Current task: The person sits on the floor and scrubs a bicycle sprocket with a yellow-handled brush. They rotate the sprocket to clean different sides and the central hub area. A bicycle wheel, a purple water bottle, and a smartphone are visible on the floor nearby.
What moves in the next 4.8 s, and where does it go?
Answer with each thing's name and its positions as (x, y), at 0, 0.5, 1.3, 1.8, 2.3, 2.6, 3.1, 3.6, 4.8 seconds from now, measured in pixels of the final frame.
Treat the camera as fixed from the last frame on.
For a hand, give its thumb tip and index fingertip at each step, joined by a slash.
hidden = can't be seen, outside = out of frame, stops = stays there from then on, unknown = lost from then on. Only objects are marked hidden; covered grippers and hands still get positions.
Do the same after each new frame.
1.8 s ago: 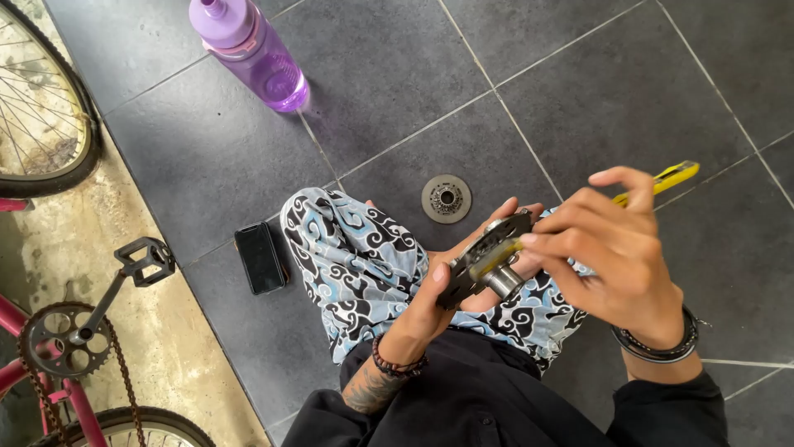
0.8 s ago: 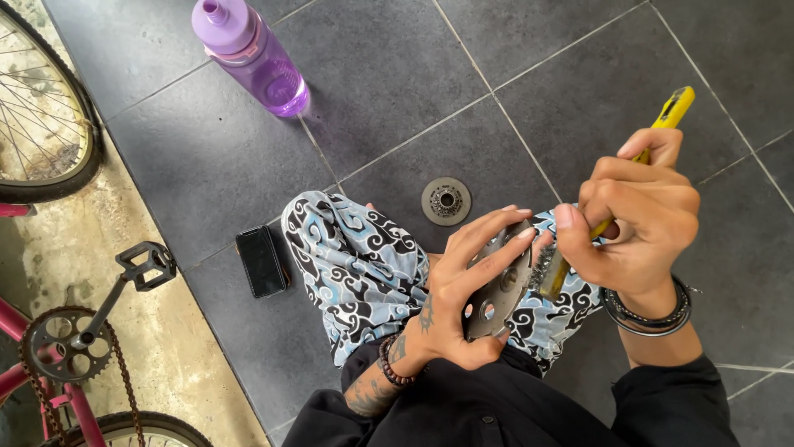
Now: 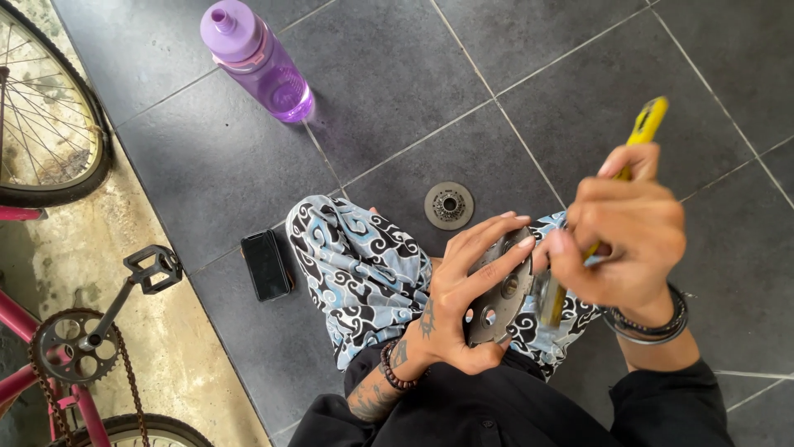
large perforated metal sprocket with hub: (501, 294) (498, 295) (474, 322) (463, 305) (475, 285) (477, 279) (475, 277) (477, 278) (452, 250)
yellow-handled brush: (600, 216) (601, 208) (575, 213) (564, 220) (570, 214) (574, 219) (590, 215) (579, 237) (572, 238)
left hand: (505, 336)/(530, 245) (505, 335)/(528, 243) (476, 381)/(505, 259) (458, 355)/(487, 242) (433, 335)/(493, 231) (448, 319)/(499, 228) (445, 307)/(499, 223) (458, 283)/(505, 215) (417, 251)/(466, 186)
right hand: (558, 217)/(584, 263) (554, 208)/(584, 254) (529, 215)/(570, 260) (532, 265)/(537, 233) (508, 277)/(534, 227) (493, 293)/(532, 243) (488, 288)/(529, 255) (450, 319)/(496, 282) (459, 305)/(498, 272)

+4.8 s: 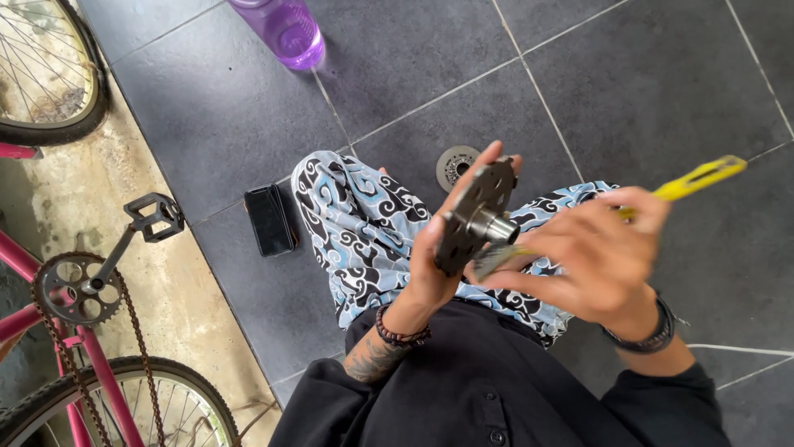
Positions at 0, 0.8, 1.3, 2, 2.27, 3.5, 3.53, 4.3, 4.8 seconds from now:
large perforated metal sprocket with hub: (476, 219) (463, 218) (453, 216) (451, 206) (458, 206) (441, 219) (442, 219) (441, 230) (461, 253)
yellow-handled brush: (608, 214) (530, 237) (520, 236) (503, 258) (503, 260) (512, 233) (513, 233) (501, 238) (530, 254)
left hand: (440, 217)/(496, 150) (403, 249)/(461, 155) (425, 260)/(440, 155) (388, 238)/(438, 144) (401, 223)/(456, 145) (408, 267)/(420, 166) (409, 269)/(422, 168) (431, 300)/(435, 201) (444, 330)/(460, 232)
right hand: (476, 277)/(521, 245) (479, 263)/(509, 245) (508, 225)/(519, 237) (471, 250)/(488, 260) (462, 259)/(482, 260) (506, 223)/(513, 238) (508, 220)/(515, 236) (498, 231)/(499, 238) (544, 229)/(538, 232)

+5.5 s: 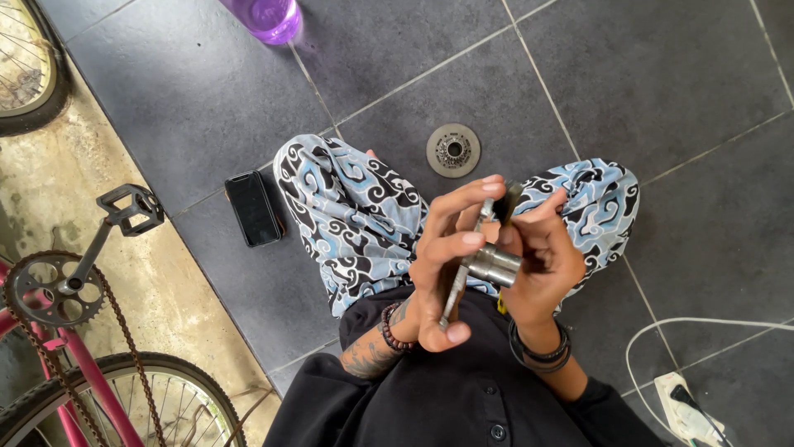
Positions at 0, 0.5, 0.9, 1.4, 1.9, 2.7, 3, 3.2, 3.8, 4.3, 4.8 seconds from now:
large perforated metal sprocket with hub: (471, 261) (472, 260) (476, 263) (469, 261) (476, 266) (466, 249) (465, 249) (455, 229) (476, 239) (494, 244) (481, 231)
yellow-handled brush: (507, 246) (498, 246) (506, 242) (499, 245) (509, 239) (531, 222) (531, 225) (564, 220) (565, 219) (585, 220) (585, 229)
left hand: (466, 339)/(481, 242) (464, 343)/(482, 247) (472, 349)/(491, 254) (462, 341)/(477, 243) (470, 349)/(486, 252) (451, 321)/(474, 218) (447, 318)/(473, 216) (413, 255)/(434, 172) (446, 273)/(475, 231) (452, 247)/(495, 227) (443, 232)/(467, 213)
right hand: (509, 220)/(509, 223) (501, 227)/(504, 236) (506, 216)/(508, 226) (497, 236)/(503, 239) (509, 218)/(515, 222) (523, 215)/(527, 213) (521, 214)/(524, 217) (559, 210)/(561, 213) (526, 209)/(538, 209) (555, 209)/(568, 211) (560, 218)/(567, 216)

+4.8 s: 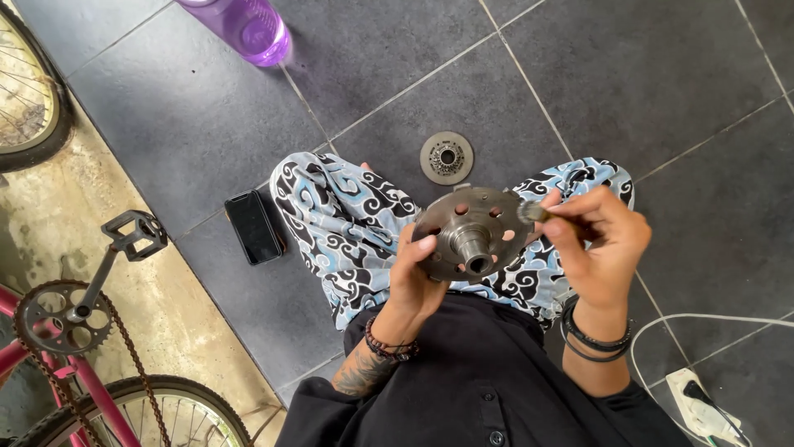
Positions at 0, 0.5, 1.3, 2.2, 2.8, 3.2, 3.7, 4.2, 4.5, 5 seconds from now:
large perforated metal sprocket with hub: (470, 235) (441, 237) (362, 218) (658, 169) (706, 162) (650, 168) (585, 173) (574, 189) (567, 188) (558, 187)
yellow-handled brush: (572, 226) (528, 221) (436, 191) (668, 193) (708, 188) (675, 183) (631, 186) (622, 202) (606, 212) (607, 202)
left hand: (432, 239)/(456, 218) (418, 227)/(430, 248) (353, 221)/(359, 194) (652, 169)/(681, 137) (696, 163)/(727, 137) (640, 170)/(665, 140) (577, 179)/(599, 146) (574, 194)/(595, 161) (564, 189)/(583, 159) (528, 197)/(562, 164)
right hand: (547, 217)/(554, 214) (499, 211)/(515, 213) (403, 186)/(417, 187) (665, 176)/(634, 192) (697, 174)/(669, 186) (658, 170)/(639, 184) (604, 175)/(597, 190) (607, 202)/(595, 205) (581, 209)/(573, 211) (578, 189)/(578, 201)

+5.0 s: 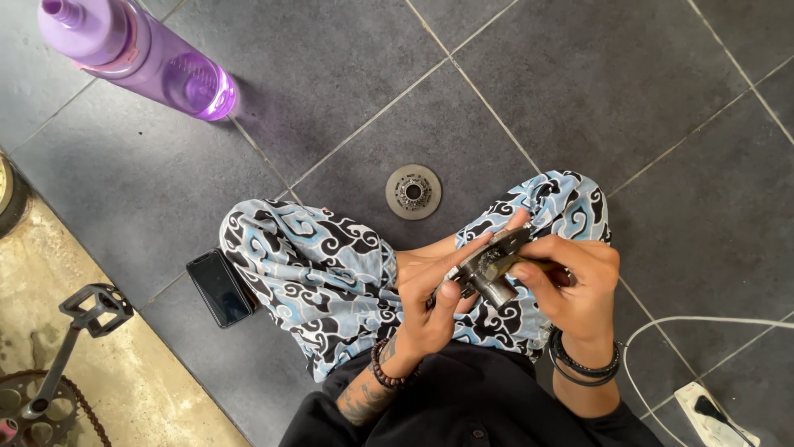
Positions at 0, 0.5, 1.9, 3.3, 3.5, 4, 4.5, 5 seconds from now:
large perforated metal sprocket with hub: (481, 267) (472, 263) (480, 272) (441, 220) (449, 220) (439, 222) (428, 227) (420, 225)
yellow-handled brush: (542, 269) (534, 261) (564, 260) (499, 271) (504, 278) (477, 283) (455, 261) (446, 297)
left hand: (448, 283)/(486, 236) (435, 274)/(470, 230) (469, 280)/(507, 230) (374, 205)/(423, 187) (394, 202)/(438, 182) (363, 222)/(415, 173) (372, 261)/(401, 187) (361, 258)/(398, 184)
right hand: (508, 259)/(515, 266) (500, 257)/(510, 266) (512, 270)/(528, 270) (478, 268)/(467, 258) (485, 270)/(469, 273) (461, 277)/(446, 289) (449, 261)/(436, 249) (443, 297)/(429, 282)

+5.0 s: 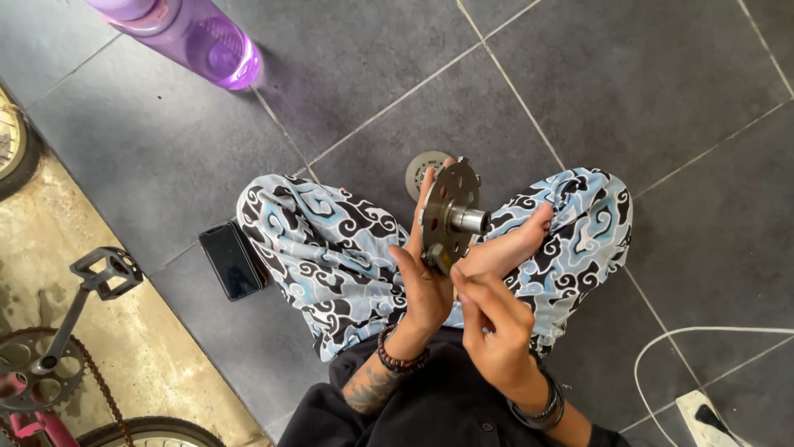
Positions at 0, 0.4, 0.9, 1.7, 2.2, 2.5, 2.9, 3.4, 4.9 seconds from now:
large perforated metal sprocket with hub: (452, 216) (455, 218) (472, 235) (485, 239) (461, 234) (436, 245) (446, 250) (465, 224) (453, 244)
yellow-handled brush: (469, 291) (473, 275) (556, 252) (559, 234) (512, 247) (505, 234) (490, 244) (512, 235) (498, 240)
left hand: (391, 245)/(430, 172) (406, 247)/(436, 175) (445, 227)/(466, 187) (470, 253)/(488, 217) (418, 230)/(454, 204) (398, 224)/(425, 206) (276, 249)/(235, 236) (331, 250)/(306, 222) (247, 263)/(212, 258)
right hand: (466, 290)/(452, 275) (469, 272)/(459, 267) (541, 252)/(544, 245) (514, 232)/(545, 237) (496, 242)/(501, 252) (507, 239)/(492, 226) (475, 234)/(474, 244) (499, 227)/(537, 195) (479, 232)/(490, 226)

